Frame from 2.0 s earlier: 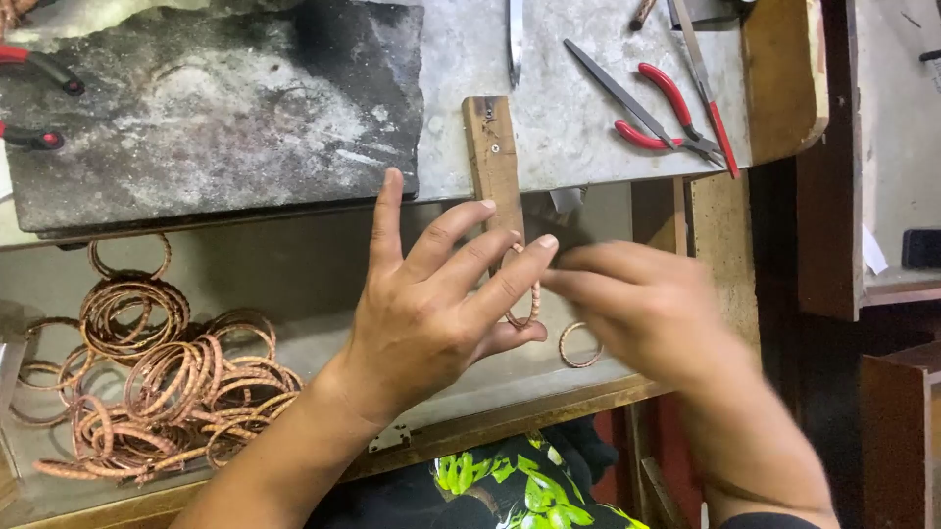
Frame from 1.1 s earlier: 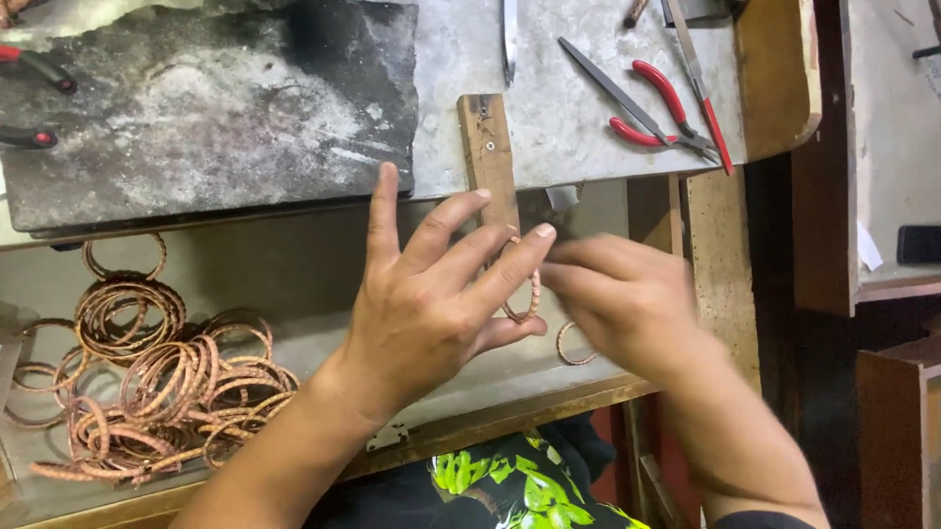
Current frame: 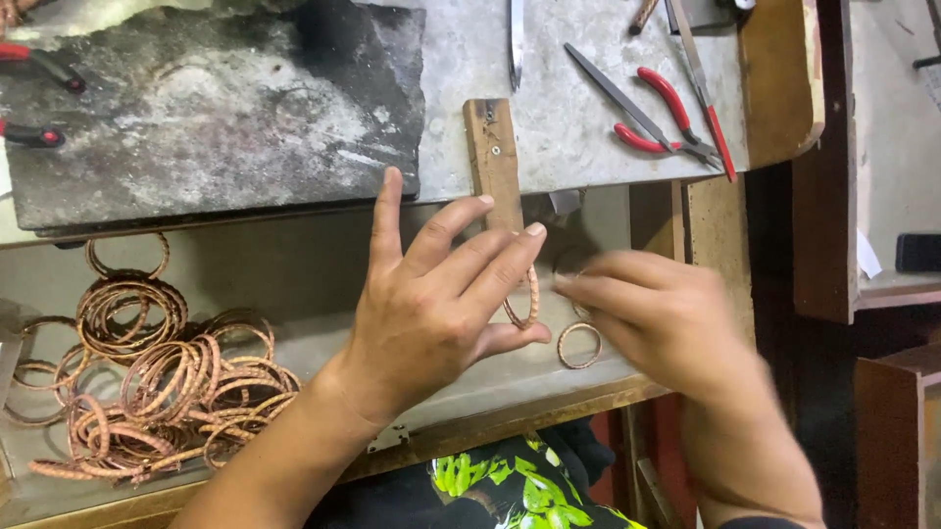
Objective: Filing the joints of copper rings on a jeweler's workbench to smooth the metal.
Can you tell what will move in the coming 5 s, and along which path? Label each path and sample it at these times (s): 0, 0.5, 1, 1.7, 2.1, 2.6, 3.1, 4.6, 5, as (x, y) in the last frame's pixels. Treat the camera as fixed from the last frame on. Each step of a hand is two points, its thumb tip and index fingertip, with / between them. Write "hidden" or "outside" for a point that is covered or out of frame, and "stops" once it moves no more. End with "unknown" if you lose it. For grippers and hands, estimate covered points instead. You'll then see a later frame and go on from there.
right hand: (581, 299)/(561, 285) (596, 311)/(573, 299) (616, 318)/(585, 304) (541, 278)/(532, 271) (614, 311)/(587, 298) (618, 303)/(584, 297) (601, 317)/(575, 305) (563, 288)/(545, 288) (575, 296)/(553, 290)

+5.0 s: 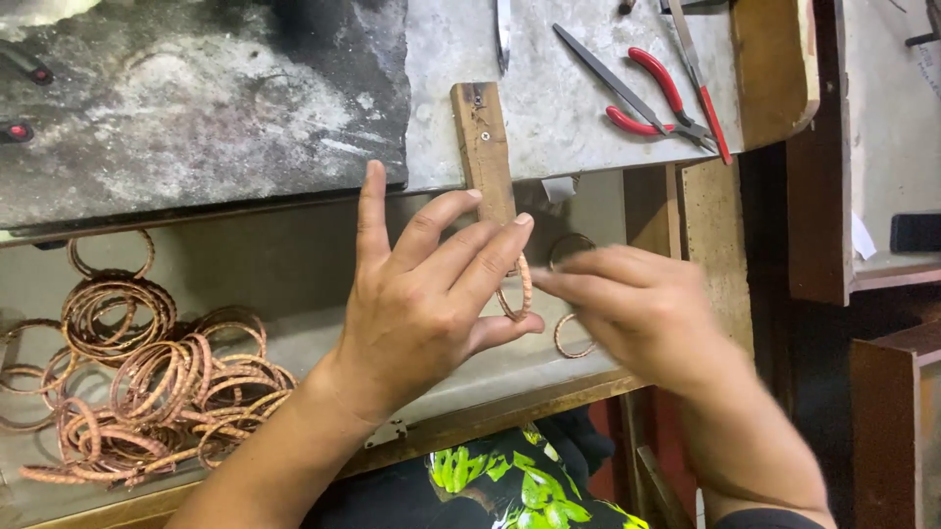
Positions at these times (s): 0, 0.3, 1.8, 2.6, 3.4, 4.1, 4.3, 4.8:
twisted copper ring: (515, 284) (511, 280) (511, 282) (524, 311) (534, 331) (512, 283) (517, 286) (509, 279)
thin metal needle file: (516, 273) (514, 264) (520, 289) (673, 294) (548, 243) (559, 274) (574, 278) (567, 293)
left hand: (557, 323)/(524, 224) (553, 324)/(520, 219) (538, 327)/(520, 222) (555, 329)/(557, 271) (559, 399)/(561, 297) (536, 311)/(543, 261) (529, 310)/(540, 264) (496, 291)/(539, 288)
right hand: (566, 282)/(544, 277) (553, 268)/(534, 268) (572, 303)/(549, 285) (683, 316)/(677, 296) (529, 297)/(521, 306) (609, 316)/(600, 296) (628, 315)/(621, 296) (620, 317)/(607, 305)

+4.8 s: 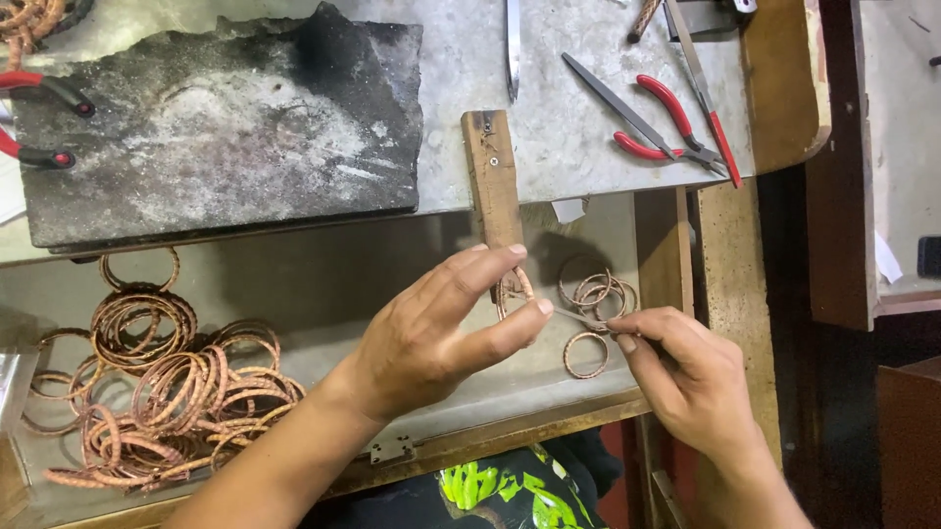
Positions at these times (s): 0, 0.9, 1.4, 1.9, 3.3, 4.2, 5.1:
thin metal needle file: (573, 314) (599, 339) (536, 312) (553, 304) hidden (560, 310) (559, 318)
left hand: (500, 313)/(542, 311) (538, 329)/(545, 314) (541, 333)/(543, 320) (519, 314)/(533, 315) (537, 343)/(529, 274) (537, 345)/(537, 290) (554, 348)/(528, 266)
right hand: (627, 340)/(614, 328) (673, 361)/(647, 336) (592, 321)/(566, 310) (635, 313)/(608, 301) (546, 296)/(534, 297) (617, 318)/(589, 308) (619, 332)/(595, 315)

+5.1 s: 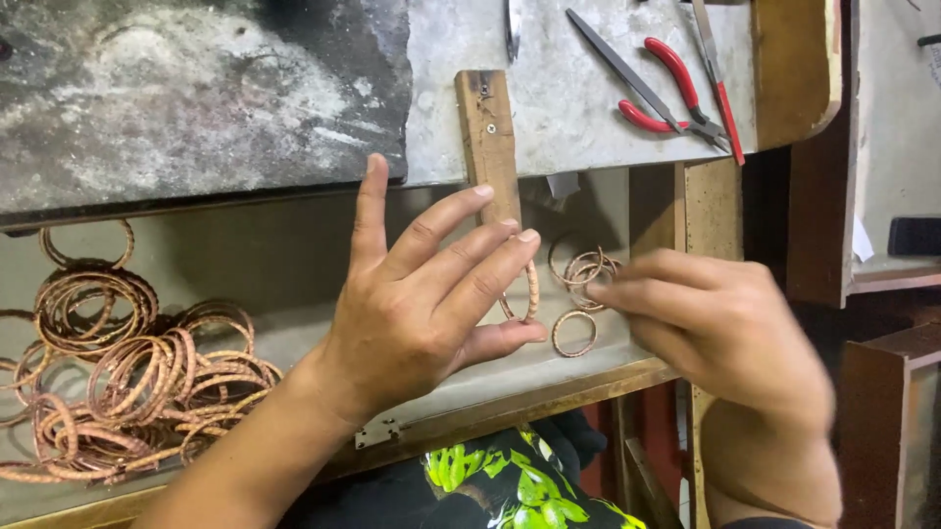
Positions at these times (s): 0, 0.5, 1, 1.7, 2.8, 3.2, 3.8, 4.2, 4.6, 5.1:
thin metal needle file: (559, 297) (557, 300) hidden hidden (557, 301) (551, 294) (544, 293) (540, 293) (535, 293) (529, 270)
left hand: (558, 331)/(533, 242) (544, 325)/(544, 247) (558, 328)/(556, 241) (565, 326)/(552, 228) (538, 302)/(524, 235) (537, 293)/(530, 235) (538, 301)/(542, 246) (536, 299)/(542, 240) (531, 299)/(542, 237) (536, 313)/(533, 225)
right hand: (622, 312)/(597, 293) (625, 314)/(596, 300) (562, 275)/(546, 278) (551, 277)/(548, 287) (630, 319)/(602, 294) (619, 298)/(586, 287) (557, 274)/(541, 282) (554, 281)/(546, 285) (575, 301)/(556, 296) (557, 272)/(538, 268)

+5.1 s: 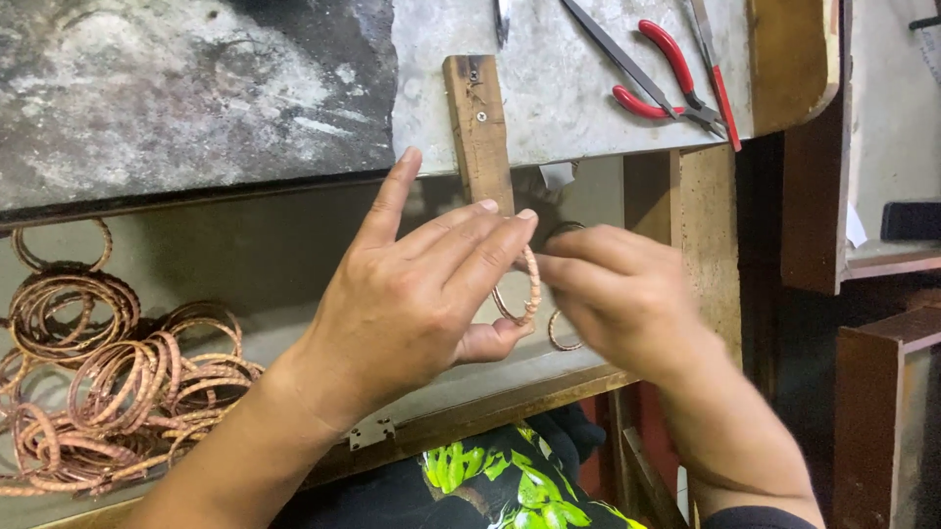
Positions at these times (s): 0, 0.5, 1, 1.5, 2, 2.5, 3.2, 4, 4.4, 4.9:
thin metal needle file: (522, 264) (501, 271) (479, 277) (554, 294) (541, 289) (528, 283) (532, 290) (537, 297) (535, 294) hidden
left hand: (529, 309)/(525, 219) (539, 316)/(525, 225) (546, 323)/(531, 245) (536, 302)/(547, 253) (523, 306)/(534, 241) (540, 318)/(537, 238) (542, 319)/(533, 237) (543, 334)/(523, 224) (540, 333)/(521, 222) (537, 325)/(523, 219)
right hand: (551, 266)/(531, 263) (539, 273)/(528, 271) (543, 280)/(525, 283) (611, 306)/(579, 292) (549, 275)/(538, 272) (564, 294)/(546, 283) (544, 268)/(532, 271) (606, 306)/(581, 293) (612, 298)/(579, 287) (535, 266)/(527, 264)

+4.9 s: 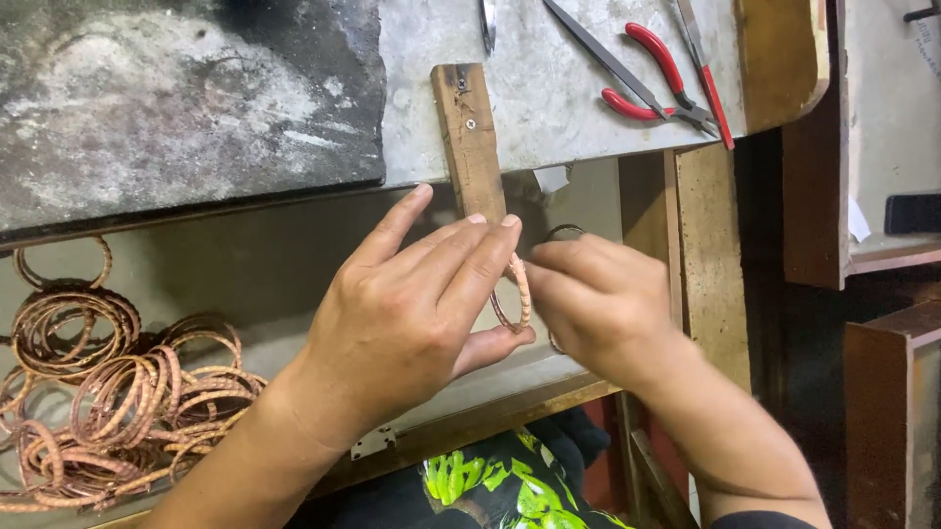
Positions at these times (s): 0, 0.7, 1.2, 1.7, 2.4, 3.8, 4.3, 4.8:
thin metal needle file: hidden hidden hidden (523, 276) hidden hidden (522, 301) (526, 303)
left hand: (532, 330)/(513, 225) (532, 340)/(538, 234) (540, 337)/(530, 235) (542, 332)/(529, 234) (522, 335)/(527, 232) (516, 312)/(530, 254) (531, 323)/(536, 239) (521, 340)/(535, 234)
right hand: (527, 271)/(520, 269) (555, 285)/(534, 282) (546, 290)/(532, 282) (562, 284)/(538, 279) (540, 284)/(522, 286) (537, 277)/(528, 283) (579, 315)/(549, 303) (536, 278)/(526, 276)

